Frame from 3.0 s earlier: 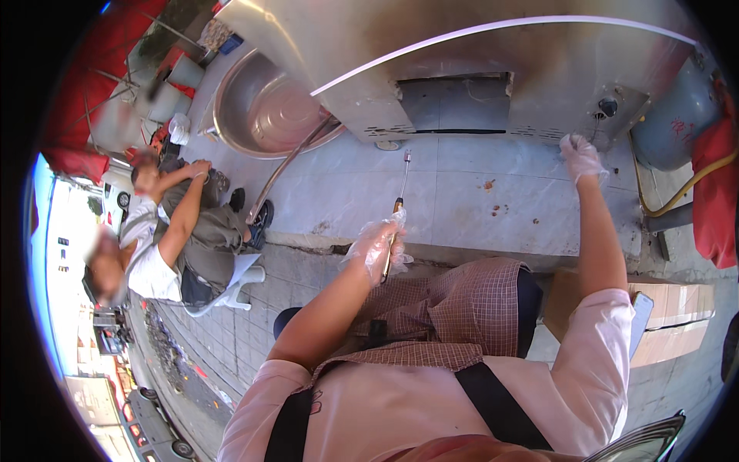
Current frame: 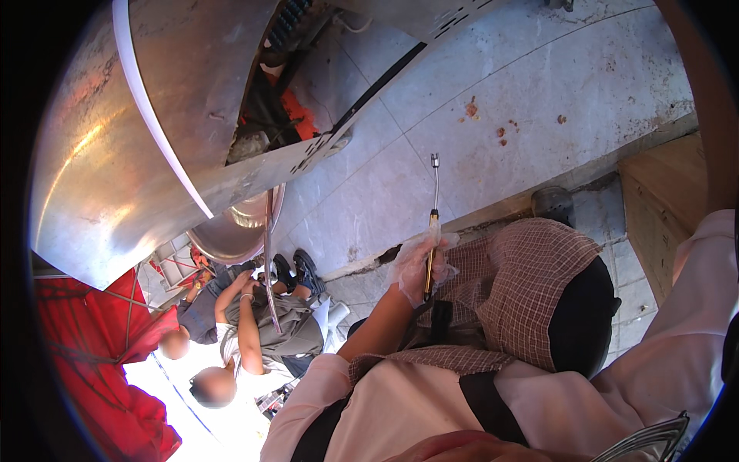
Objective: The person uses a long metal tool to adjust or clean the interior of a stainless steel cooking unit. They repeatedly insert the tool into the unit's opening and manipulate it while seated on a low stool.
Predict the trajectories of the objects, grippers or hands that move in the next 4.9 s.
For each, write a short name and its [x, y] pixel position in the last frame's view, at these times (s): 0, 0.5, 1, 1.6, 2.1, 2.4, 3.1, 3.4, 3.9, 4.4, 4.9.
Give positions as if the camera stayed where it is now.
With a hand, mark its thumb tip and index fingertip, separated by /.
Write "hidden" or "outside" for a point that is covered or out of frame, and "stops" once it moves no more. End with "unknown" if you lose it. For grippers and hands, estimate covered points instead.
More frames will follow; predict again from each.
long-necked gold and black gas lighter: [434, 225] [435, 225] [435, 241] [404, 297] [414, 291] [422, 281] [401, 293] [347, 319] [373, 293] [382, 281] [391, 271]
left hand: [431, 235]/[445, 243] [431, 236]/[446, 243] [437, 251]/[450, 253] [418, 306]/[429, 305] [424, 292]/[435, 287] [425, 296]/[435, 289] [417, 301]/[431, 295] [394, 301]/[410, 286] [422, 301]/[431, 297] [371, 321]/[388, 290] [381, 301]/[396, 288]

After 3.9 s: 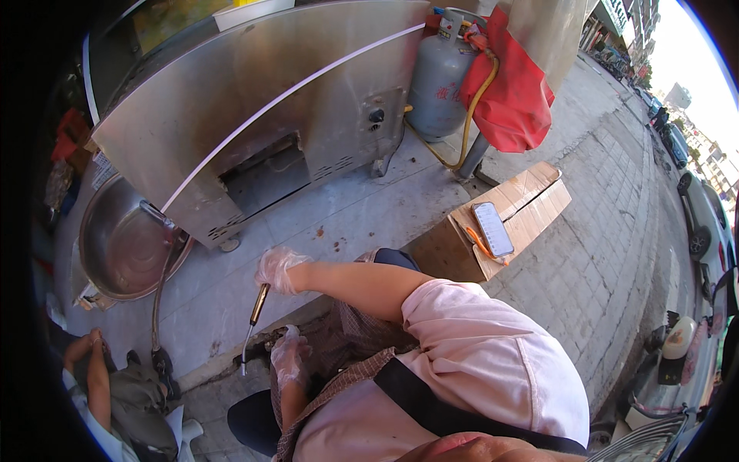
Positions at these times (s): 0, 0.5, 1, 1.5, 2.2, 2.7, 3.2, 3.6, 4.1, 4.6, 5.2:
long-necked gold and black gas lighter: [256, 312] [263, 308] [268, 308] [264, 318] [267, 319] [280, 321] [270, 326] [268, 330] [273, 318] [265, 307] [258, 333]
left hand: [291, 330]/[297, 335] [249, 347]/[261, 334] [253, 348]/[265, 341] [242, 350]/[261, 337] [251, 346]/[261, 344] [264, 340]/[272, 340] [255, 343]/[275, 342] [248, 342]/[267, 351] [241, 348]/[255, 347] [239, 344]/[254, 337] [227, 348]/[230, 339]
right hand: [275, 287]/[269, 281] [277, 275]/[276, 276] [282, 274]/[280, 272] [279, 287]/[278, 285] [277, 288]/[276, 287] [286, 286]/[285, 285] [281, 295]/[281, 294] [281, 304]/[278, 300] [289, 289]/[290, 287] [283, 287]/[281, 278] [277, 318]/[285, 307]

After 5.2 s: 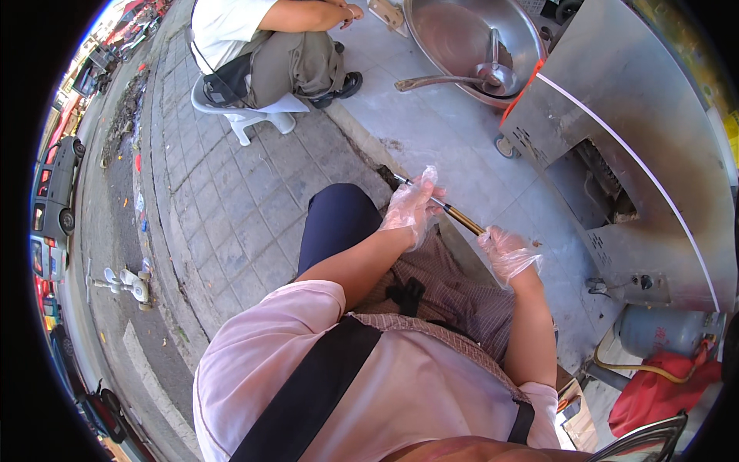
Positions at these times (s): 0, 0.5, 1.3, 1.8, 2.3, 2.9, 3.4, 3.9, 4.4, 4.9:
long-necked gold and black gas lighter: [454, 214] [470, 209] [470, 211] [472, 210] [460, 214] stops
left hand: [429, 179]/[432, 176] [434, 188]/[437, 184] [414, 168]/[424, 178] [424, 173]/[438, 172] [441, 182]/[450, 184] [428, 177]/[441, 172] [431, 174]/[434, 172] [410, 165]/[437, 175] [417, 168]/[443, 167] [412, 173]/[427, 168]
right hand: [479, 237]/[488, 241] [492, 235]/[499, 235] [494, 243]/[503, 235] [491, 238]/[505, 239] [479, 240]/[487, 236] [484, 239]/[491, 233] [481, 239]/[487, 235] [482, 238]/[489, 234] [480, 238]/[479, 245] [481, 239]/[482, 248]

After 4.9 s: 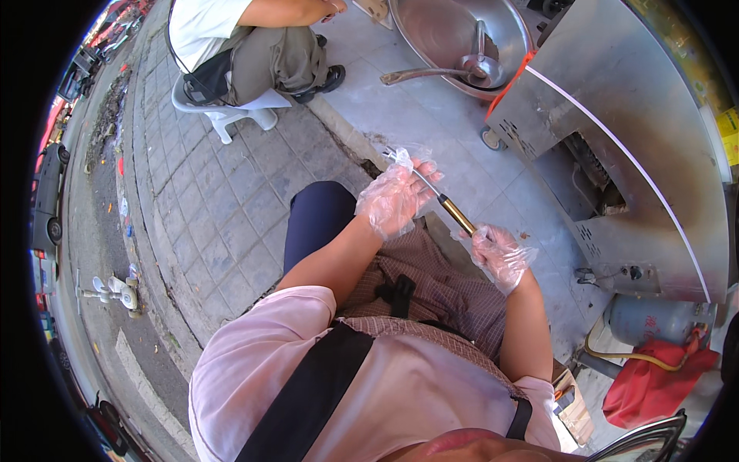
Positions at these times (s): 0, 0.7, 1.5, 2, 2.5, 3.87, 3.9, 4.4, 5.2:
left hand: [398, 170]/[414, 164] [401, 169]/[417, 170] [410, 170]/[423, 171] [434, 182]/[439, 192] [416, 171]/[431, 182] [411, 169]/[416, 172] [411, 168]/[416, 172] [403, 164]/[409, 172] [400, 156]/[405, 149]
right hand: [470, 235]/[472, 244] [468, 239]/[467, 246] [467, 234]/[470, 237] [466, 233]/[472, 225] [472, 229]/[480, 227] [463, 234]/[469, 224] [463, 234]/[469, 225] [465, 235]/[470, 222] [473, 224]/[464, 235]

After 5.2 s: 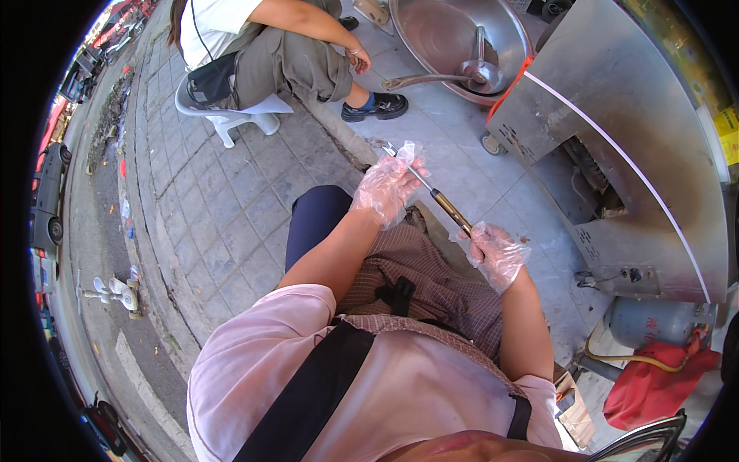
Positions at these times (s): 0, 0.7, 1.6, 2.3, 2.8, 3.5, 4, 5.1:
long-necked gold and black gas lighter: [442, 201] [438, 203] [438, 203] [444, 226] [436, 222] [441, 249] [439, 242] [445, 254]
left hand: [401, 161]/[406, 154] [386, 149]/[400, 144] [380, 150]/[393, 148] [456, 222]/[463, 231] [433, 192]/[443, 200] [449, 261]/[436, 263] [445, 252]/[433, 252] [450, 264]/[437, 267]
right hand: [473, 227]/[464, 238] [469, 229]/[467, 245] [463, 235]/[462, 243] [454, 249]/[462, 244] [457, 254]/[464, 249] [447, 254]/[447, 231] [442, 234]/[443, 224] [471, 241]/[475, 235]

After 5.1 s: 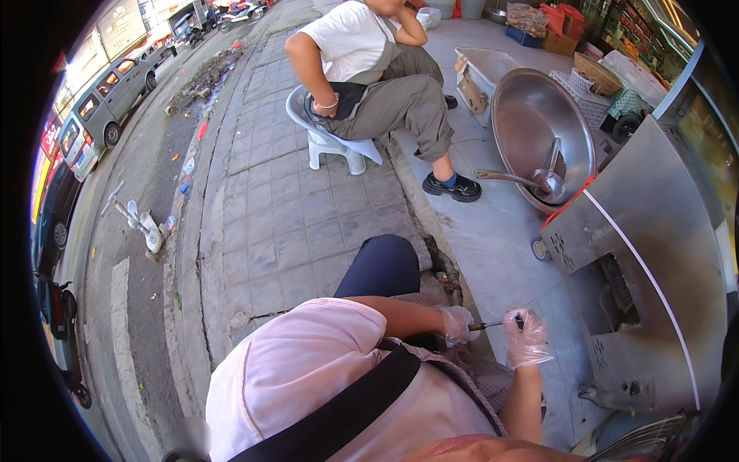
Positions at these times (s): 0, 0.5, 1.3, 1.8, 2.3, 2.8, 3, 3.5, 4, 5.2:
long-necked gold and black gas lighter: [477, 327] [491, 323] [488, 322] [488, 325] [475, 326] [478, 320] [476, 324] [465, 319] [476, 327] [482, 332]
left hand: [477, 338]/[463, 338] [477, 332]/[461, 335] [478, 330]/[468, 331] [475, 335]/[464, 334] [470, 335]/[462, 332] [480, 337]/[478, 331] [478, 337]/[475, 332] [473, 334]/[482, 328] [478, 341]/[484, 338] [479, 341]/[459, 340]
right hand: [505, 319]/[509, 315] [527, 314]/[529, 315] [503, 320]/[509, 320] [512, 320]/[517, 320] [484, 324]/[486, 322] [475, 319]/[481, 319] [478, 318]/[485, 316] [462, 319]/[466, 318] [476, 324]/[481, 329] [501, 325]/[505, 328]

